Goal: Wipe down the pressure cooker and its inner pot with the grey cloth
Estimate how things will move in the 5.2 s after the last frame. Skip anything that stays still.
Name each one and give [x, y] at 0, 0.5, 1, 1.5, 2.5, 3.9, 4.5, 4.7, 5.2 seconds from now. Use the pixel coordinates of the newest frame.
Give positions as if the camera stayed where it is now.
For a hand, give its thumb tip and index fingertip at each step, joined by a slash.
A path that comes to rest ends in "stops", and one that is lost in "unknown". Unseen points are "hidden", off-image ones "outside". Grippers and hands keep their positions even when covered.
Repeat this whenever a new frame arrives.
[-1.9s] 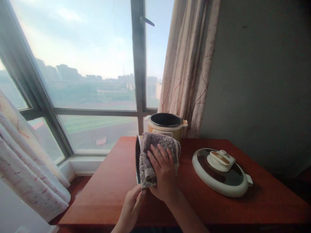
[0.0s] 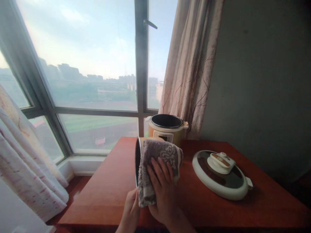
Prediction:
grey cloth: [157, 166] [158, 171] [157, 140] [157, 143] [160, 156] [159, 179] [154, 139] [154, 139] [155, 151]
left hand: [141, 191]/[144, 196] [141, 180]/[146, 193] unknown
right hand: [151, 194]/[147, 168] [151, 196]/[144, 174] [148, 141]/[151, 131] [148, 148]/[145, 139] [150, 175]/[148, 150] [152, 213]/[148, 186] [141, 145]/[142, 137] [141, 140]/[144, 137] [146, 173]/[145, 148]

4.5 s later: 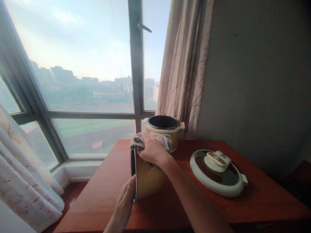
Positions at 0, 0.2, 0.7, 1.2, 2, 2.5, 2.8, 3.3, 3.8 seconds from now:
grey cloth: [151, 141] [151, 142] [152, 153] [157, 173] [151, 140] [152, 153] [152, 172] [156, 150] [155, 144]
gold inner pot: [150, 169] [149, 169] [149, 167] [148, 161] [149, 167] [150, 167] [149, 162] [149, 167] [148, 168]
right hand: [138, 148]/[138, 140] [138, 143]/[141, 139] [144, 175]/[142, 151] [150, 197]/[149, 173] [138, 141]/[140, 141] [142, 172]/[142, 150] [145, 200]/[143, 176] [145, 165]/[144, 146] [140, 147]/[140, 141]

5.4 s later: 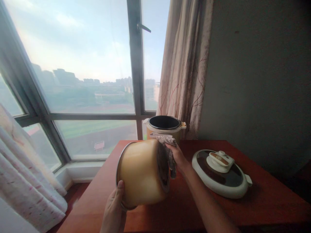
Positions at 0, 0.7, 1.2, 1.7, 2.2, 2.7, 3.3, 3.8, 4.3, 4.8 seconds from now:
grey cloth: [169, 149] [156, 148] [166, 167] [149, 175] [150, 157] [159, 159] [160, 174] [161, 186] [162, 195] [162, 197]
gold inner pot: [142, 173] [142, 174] [135, 172] [133, 171] [131, 175] [135, 173] [133, 172] [130, 169] [120, 163] [138, 161]
left hand: [124, 181]/[130, 176] [123, 179]/[128, 178] [113, 181]/[117, 173] [122, 186]/[129, 179] [112, 185]/[118, 176] [116, 180]/[121, 174] [115, 179]/[118, 170] [117, 176]/[113, 167] [115, 174]/[113, 174] [134, 178]/[131, 182]
right hand: [165, 143]/[162, 141] [152, 155]/[145, 145] [163, 165]/[161, 161] [138, 203]/[138, 171] [146, 157]/[143, 140] [155, 158]/[155, 146] [162, 189]/[157, 169] unknown

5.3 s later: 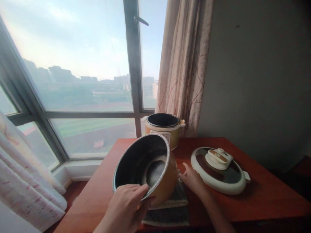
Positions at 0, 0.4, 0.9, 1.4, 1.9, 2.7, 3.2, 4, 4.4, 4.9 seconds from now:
gold inner pot: [146, 172] [163, 179] [163, 182] [163, 144] [165, 106] [163, 116] [162, 124] [164, 129] stops
pressure cooker body: [163, 130] [163, 130] [163, 130] [163, 130] [163, 130] [163, 130] [159, 140] [163, 149] stops
left hand: [151, 197]/[146, 205] [174, 220]/[171, 211] [138, 162]/[133, 175] [138, 138]/[134, 146] [147, 103]/[146, 105] [148, 115]/[149, 113] [146, 124]/[146, 123] [147, 126]/[148, 125] [146, 126]/[147, 122] [139, 149]/[139, 144]
right hand: [180, 173]/[181, 164] [192, 159]/[187, 159] [190, 167]/[188, 161] [191, 139]/[190, 130] [185, 104]/[185, 100] [178, 114]/[179, 113] [177, 124]/[177, 124] [182, 129]/[182, 131] [189, 131]/[190, 125] [210, 152]/[214, 149]

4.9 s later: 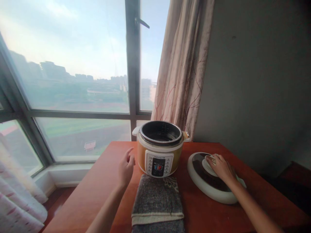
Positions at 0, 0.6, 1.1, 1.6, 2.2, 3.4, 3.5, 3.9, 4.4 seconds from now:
pressure cooker lid: [215, 175] [222, 170] [197, 132] [161, 127] [160, 131] stops
left hand: [134, 154]/[134, 148] [142, 163]/[137, 153] [143, 164]/[137, 154] [143, 164]/[137, 154] [142, 164]/[137, 154] [142, 165]/[137, 155] [142, 165]/[137, 155] [142, 164]/[137, 155] [143, 157]/[136, 148]
right hand: [207, 158]/[211, 155] [216, 151]/[218, 152] [194, 114]/[197, 113] [155, 113]/[161, 112] [154, 117]/[159, 117] [153, 119]/[158, 120] [153, 119]/[158, 119] [159, 117]/[164, 115] [183, 154]/[187, 148]

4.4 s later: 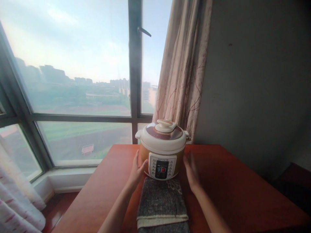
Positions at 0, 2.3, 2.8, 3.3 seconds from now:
pressure cooker body: [162, 156] [199, 160] [202, 162] [202, 162]
pressure cooker lid: [163, 135] [201, 137] [204, 138] [203, 138]
left hand: [146, 159]/[139, 151] [181, 140]/[178, 138] [185, 146]/[180, 138] [177, 157]/[171, 148]

